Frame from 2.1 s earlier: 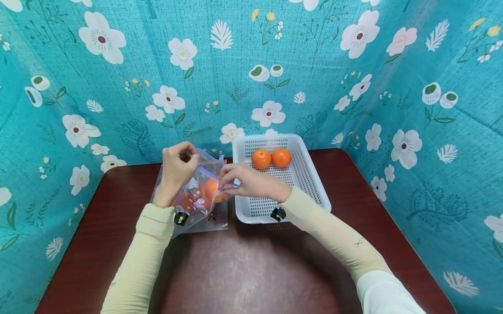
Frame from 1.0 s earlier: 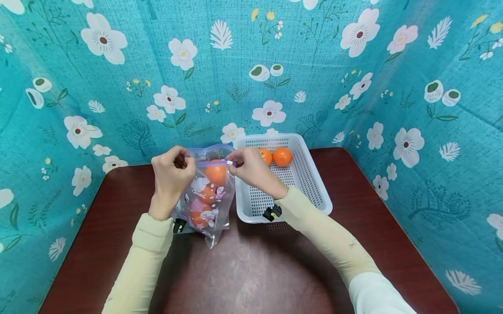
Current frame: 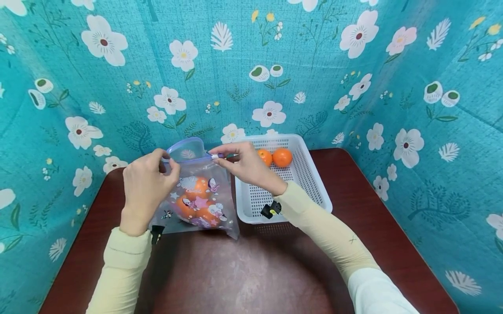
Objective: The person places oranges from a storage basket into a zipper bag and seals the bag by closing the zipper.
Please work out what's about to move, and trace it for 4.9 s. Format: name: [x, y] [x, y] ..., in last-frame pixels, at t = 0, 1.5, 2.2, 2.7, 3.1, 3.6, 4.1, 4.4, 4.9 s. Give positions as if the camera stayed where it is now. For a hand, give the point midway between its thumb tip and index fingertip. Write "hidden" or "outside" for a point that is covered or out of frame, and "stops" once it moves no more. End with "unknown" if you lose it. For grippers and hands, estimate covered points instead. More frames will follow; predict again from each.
clear bag of oranges with purple zipper: [199, 194] [205, 198] [199, 196] [194, 192] [190, 187] [187, 186] [185, 183] [182, 183] [172, 188]
left hand: [175, 161] [210, 161] [185, 160] [165, 159] [153, 159] [139, 156] [122, 155] [115, 155] [104, 152]
right hand: [215, 158] [220, 159] [224, 155] [229, 152] [233, 149] [241, 147] [246, 144] [245, 144] [235, 155]

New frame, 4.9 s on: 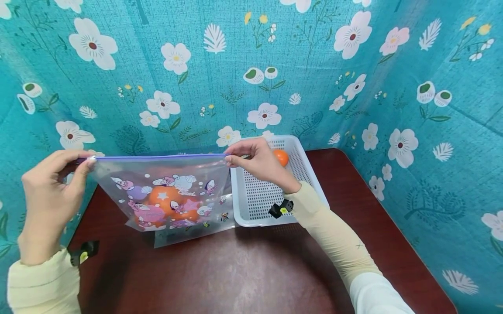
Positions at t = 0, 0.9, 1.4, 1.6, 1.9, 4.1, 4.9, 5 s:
clear bag of oranges with purple zipper: [165, 193] [113, 222] [85, 241] [80, 244] [85, 239] [141, 212] stops
clear cartoon bag with red zipper: [203, 229] [203, 229] [203, 229] [203, 229] [203, 229] [203, 229] [207, 197] [207, 201]
left hand: [95, 157] [56, 181] [21, 196] [17, 196] [24, 188] [143, 174] [195, 172] [195, 174]
right hand: [230, 158] [199, 194] [182, 206] [176, 206] [171, 197] [235, 170] [239, 170] [239, 170]

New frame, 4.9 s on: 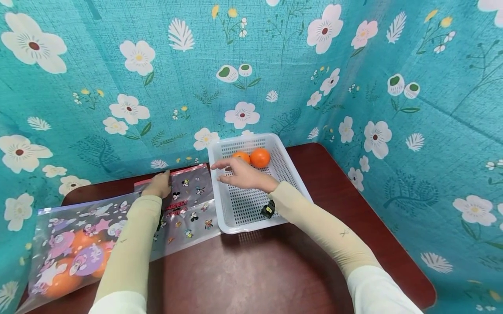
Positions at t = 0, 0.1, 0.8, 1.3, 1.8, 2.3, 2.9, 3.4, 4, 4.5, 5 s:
clear cartoon bag with red zipper: [180, 210] [181, 215] [188, 234] [177, 228] [168, 219] [160, 218] [180, 219] [182, 243] [183, 247] [183, 239] [197, 228]
left hand: [172, 179] [172, 180] [179, 188] [173, 178] [165, 177] [161, 180] [164, 179] [158, 180] [153, 188] [142, 191] [164, 187]
right hand: [218, 174] [218, 174] [215, 174] [204, 169] [192, 168] [188, 179] [187, 187] [196, 194] [206, 199] [215, 185] [212, 192]

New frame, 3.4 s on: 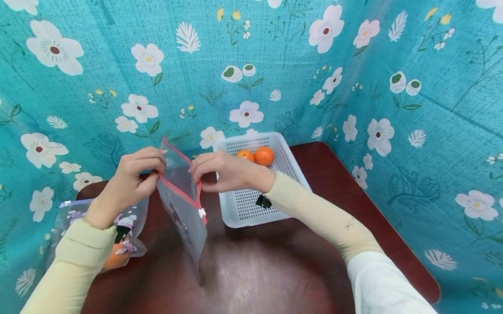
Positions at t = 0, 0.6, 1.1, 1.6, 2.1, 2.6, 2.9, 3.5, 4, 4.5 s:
clear cartoon bag with red zipper: [184, 209] [185, 215] [191, 209] [198, 206] [198, 208] [194, 202] [194, 204] [208, 205] [205, 202] [201, 201]
left hand: [165, 173] [161, 181] [150, 183] [171, 180] [178, 176] [180, 172] [185, 170] [204, 170] [175, 167] [168, 164]
right hand: [201, 188] [210, 192] [218, 180] [216, 186] [214, 192] [214, 177] [227, 157] [223, 167] [230, 191] [236, 179]

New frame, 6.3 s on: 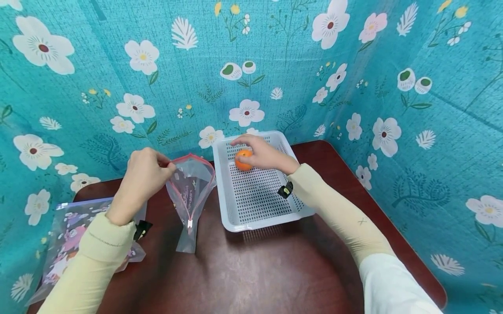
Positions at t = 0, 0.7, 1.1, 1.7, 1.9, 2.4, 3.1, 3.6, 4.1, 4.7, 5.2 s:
orange: [244, 160] [244, 161] [244, 161] [244, 162] [245, 163] [245, 165] [242, 160] [234, 153] [230, 150] [218, 148] [197, 147]
right hand: [238, 151] [245, 161] [245, 162] [244, 164] [245, 165] [245, 166] [242, 161] [236, 152] [231, 148] [223, 143] [204, 141]

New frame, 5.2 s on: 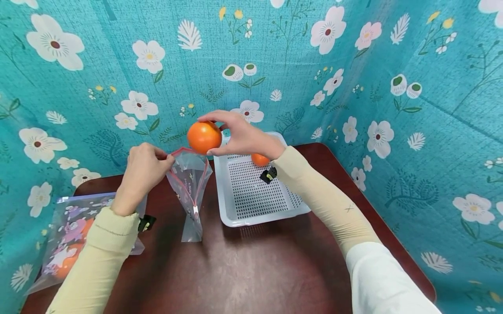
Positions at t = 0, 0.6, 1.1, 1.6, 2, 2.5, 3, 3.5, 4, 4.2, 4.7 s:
orange: [204, 138] [192, 150] [194, 158] [194, 163] [195, 165] [195, 168] [187, 208] [192, 208] [190, 207] stops
right hand: [207, 137] [193, 150] [195, 159] [193, 164] [193, 167] [192, 171] [198, 163] [234, 145] [255, 154] [258, 156] [261, 160]

